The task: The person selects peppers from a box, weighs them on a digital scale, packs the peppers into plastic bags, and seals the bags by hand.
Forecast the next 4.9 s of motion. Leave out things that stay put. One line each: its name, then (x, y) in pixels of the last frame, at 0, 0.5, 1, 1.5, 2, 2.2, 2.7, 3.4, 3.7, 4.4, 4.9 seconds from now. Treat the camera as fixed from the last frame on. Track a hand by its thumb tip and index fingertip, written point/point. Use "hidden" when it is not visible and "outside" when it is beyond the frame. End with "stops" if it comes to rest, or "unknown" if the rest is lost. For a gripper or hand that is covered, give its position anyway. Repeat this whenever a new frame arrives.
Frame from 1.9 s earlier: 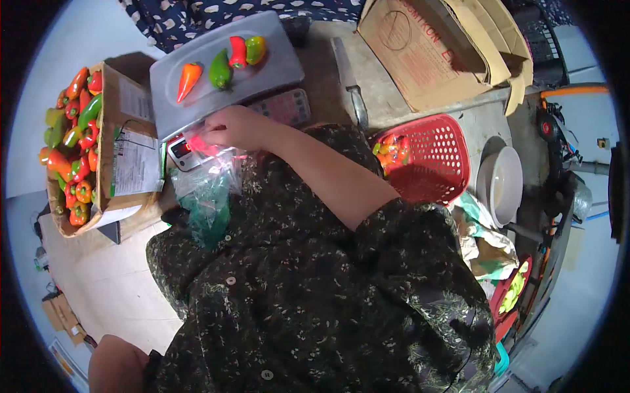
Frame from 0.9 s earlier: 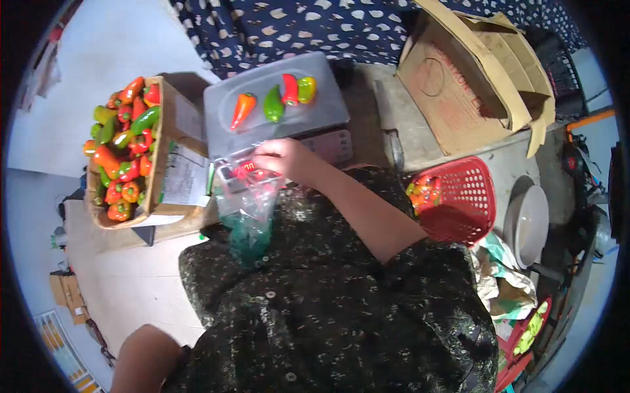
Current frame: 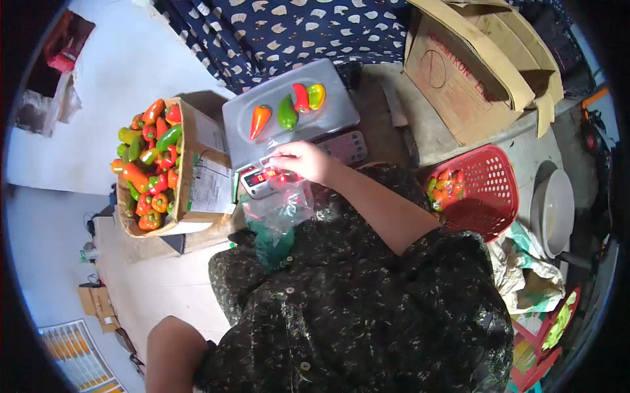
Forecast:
clear plastic bag: (281, 188) (290, 190) (217, 182) (262, 198) (268, 195) (275, 194) (291, 193) (273, 204) (278, 201) (282, 211) (277, 214)

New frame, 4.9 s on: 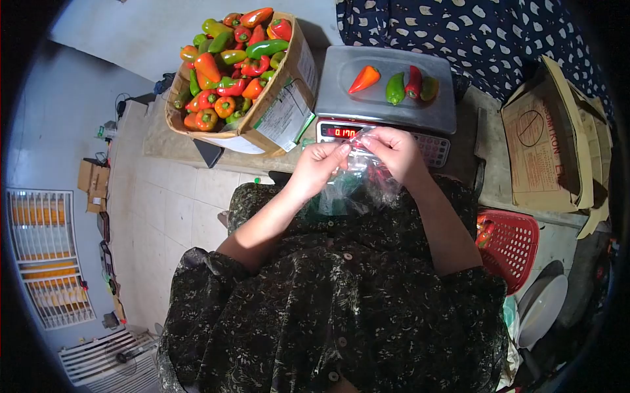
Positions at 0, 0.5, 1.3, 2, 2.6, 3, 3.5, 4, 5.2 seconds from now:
clear plastic bag: (360, 179) (367, 167) (359, 162) (348, 157) (346, 159) (357, 158) (363, 106) (397, 68) (347, 58)
left hand: (350, 157)/(350, 160) (349, 152)/(349, 154) (351, 158)/(331, 158) (326, 144)/(328, 134) (339, 144)/(339, 133) (347, 156)/(352, 141) (348, 96)/(353, 87) (379, 86)/(384, 63) (329, 83)/(335, 72)
right hand: (366, 142)/(362, 143) (370, 137)/(369, 141) (365, 148)/(365, 150) (370, 142)/(362, 142) (364, 149)/(355, 146) (375, 129)/(366, 129) (378, 105)/(374, 104) (404, 86)/(406, 69) (378, 100)/(364, 73)

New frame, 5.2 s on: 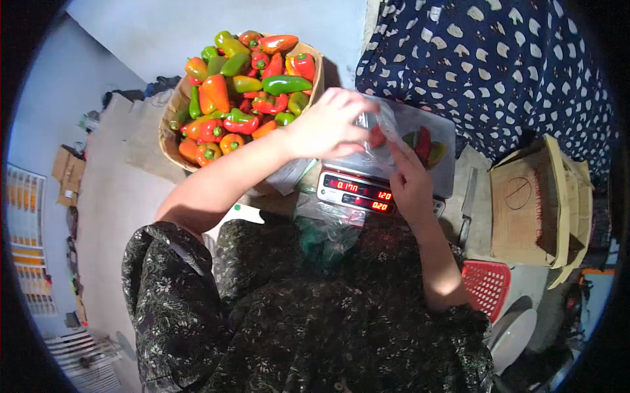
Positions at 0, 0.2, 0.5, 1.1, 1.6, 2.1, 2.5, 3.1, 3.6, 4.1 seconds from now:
clear plastic bag: (380, 126) (370, 122) (366, 123) (361, 124) (349, 108) (359, 110) (353, 119) (362, 122) (363, 130) (361, 129)
orange pointed pepper: (376, 137) (376, 137) (376, 137) (389, 138) (369, 140) (375, 117) (358, 122) (364, 119) (356, 118) (354, 118)
left hand: (358, 150)/(367, 140) (349, 132)/(357, 124) (340, 124)/(346, 119) (348, 117)/(354, 107) (354, 126)/(359, 115) (358, 163)/(372, 145) (350, 160)/(358, 153) (355, 164)/(361, 159) (346, 165)/(358, 154) (345, 158)/(357, 153)
right hand: (399, 173)/(391, 144) (388, 160)/(376, 136) (393, 130)/(397, 100) (386, 150)/(395, 136) (367, 126)/(367, 124) (375, 135)/(380, 130) (369, 142)/(370, 135) (380, 141)/(384, 142) (418, 152)/(432, 136) (398, 153)/(409, 140)

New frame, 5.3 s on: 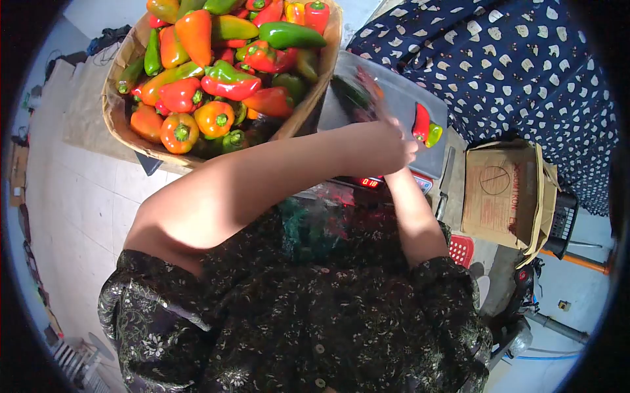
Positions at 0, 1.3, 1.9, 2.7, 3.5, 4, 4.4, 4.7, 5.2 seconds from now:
clear plastic bag: (366, 98) (369, 103) (364, 101) (371, 95) (381, 97) (378, 93) (383, 91) (380, 93) (376, 87)
orange pointed pepper: (376, 91) hidden hidden (386, 91) (390, 94) (390, 93) (388, 90) (391, 94) hidden
green pepper: (351, 93) (344, 98) (339, 104) (358, 92) (354, 88) stops
red pepper: (421, 122) (421, 122) (421, 122) (421, 122) (421, 122) (419, 110) (409, 148) (377, 90) (383, 88)
left hand: (388, 159)/(400, 154) (386, 151)/(394, 143) (386, 151)/(393, 143) (384, 147)/(386, 142) (382, 143)/(396, 139) (367, 136)/(383, 123) (380, 129)/(400, 115) (383, 143)/(399, 132) (387, 136)/(408, 127)
right hand: (365, 123)/(365, 112) (368, 113)/(367, 93) (357, 113)/(353, 93) (394, 108)/(399, 99) (401, 150)/(401, 149) (418, 131)/(420, 113) (429, 147)/(416, 141) (380, 119)/(384, 102) (389, 101)/(391, 80)

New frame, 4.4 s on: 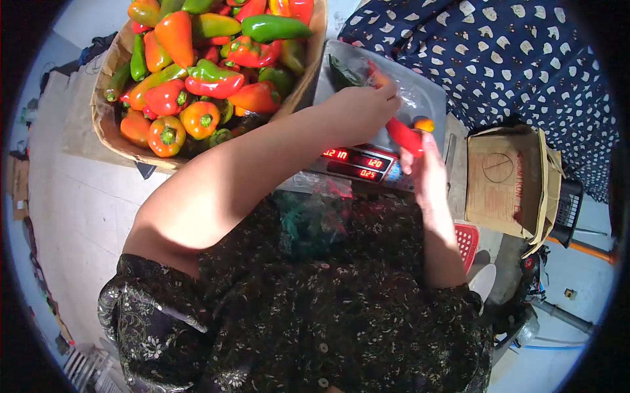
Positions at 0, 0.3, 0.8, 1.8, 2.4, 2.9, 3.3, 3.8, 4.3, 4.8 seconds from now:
clear plastic bag: (374, 79) (372, 81) (368, 75) (357, 66) (354, 67) (381, 78) (376, 82) stops
orange pointed pepper: (380, 77) (383, 81) hidden hidden hidden hidden (398, 80) (392, 78) stops
green pepper: (343, 76) (341, 76) (345, 72) (333, 66) (330, 70) (366, 77) (361, 79) (354, 77) (349, 78) (349, 77)
red pepper: (405, 137) (368, 78) (375, 75) (352, 54) (362, 56) (395, 67) (393, 74) (380, 74) (371, 76) (370, 74)
left hand: (373, 118)/(394, 102) (377, 133)/(394, 120) (381, 126)/(403, 115) (381, 117)/(403, 105) (378, 121)/(403, 106) (377, 128)/(394, 125) (377, 131)/(389, 128) (376, 131)/(387, 128) (374, 134)/(381, 129) (374, 135)/(381, 133)
right hand: (427, 135)/(413, 130) (373, 107)/(377, 90) (383, 89)/(383, 67) (369, 75)/(382, 59) (347, 77)/(362, 56) (372, 85)/(384, 69) (371, 95)/(377, 75) (386, 115)/(396, 86) (370, 131)/(376, 113) (389, 127)/(389, 92)

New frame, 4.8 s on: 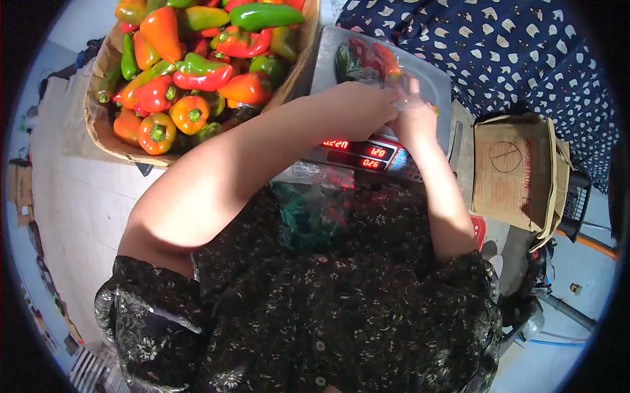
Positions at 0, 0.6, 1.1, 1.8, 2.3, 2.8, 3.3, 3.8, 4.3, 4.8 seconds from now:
clear plastic bag: (374, 69) (373, 65) (371, 61) (367, 67) (414, 89) (422, 248) (410, 259) (404, 249) (381, 224) (399, 226)
orange pointed pepper: (389, 60) (386, 53) (385, 53) (381, 45) (407, 143) (415, 277) (408, 292) (415, 277) (402, 258) (422, 268)
green pepper: (346, 62) (346, 59) (343, 59) (342, 67) (353, 148) (360, 278) (374, 292) (366, 285) (368, 249) hidden
red pepper: (366, 56) (364, 52) (363, 50) hidden hidden (390, 273) (389, 293) (392, 279) (385, 250) (403, 268)
small yellow-green pepper: (434, 111) (434, 111) (431, 105) (359, 54) (421, 90) (456, 312) (433, 310) (425, 284) hidden hidden
left hand: (374, 123)/(382, 120) (373, 114)/(378, 110) (371, 115)/(391, 97) (387, 121)/(413, 105) (398, 90)/(419, 61) (463, 233)/(469, 219) (474, 214)/(464, 172) (402, 284)/(400, 232) (387, 262)/(379, 231) (404, 256)/(400, 247)
right hand: (391, 114)/(390, 77) (391, 113)/(388, 91) (426, 110)/(429, 100) (365, 74)/(375, 47) (428, 106)/(426, 95) (411, 244)/(411, 192) (377, 258)/(361, 259) (391, 222)/(374, 205) (371, 217)/(351, 206) (393, 232)/(387, 211)

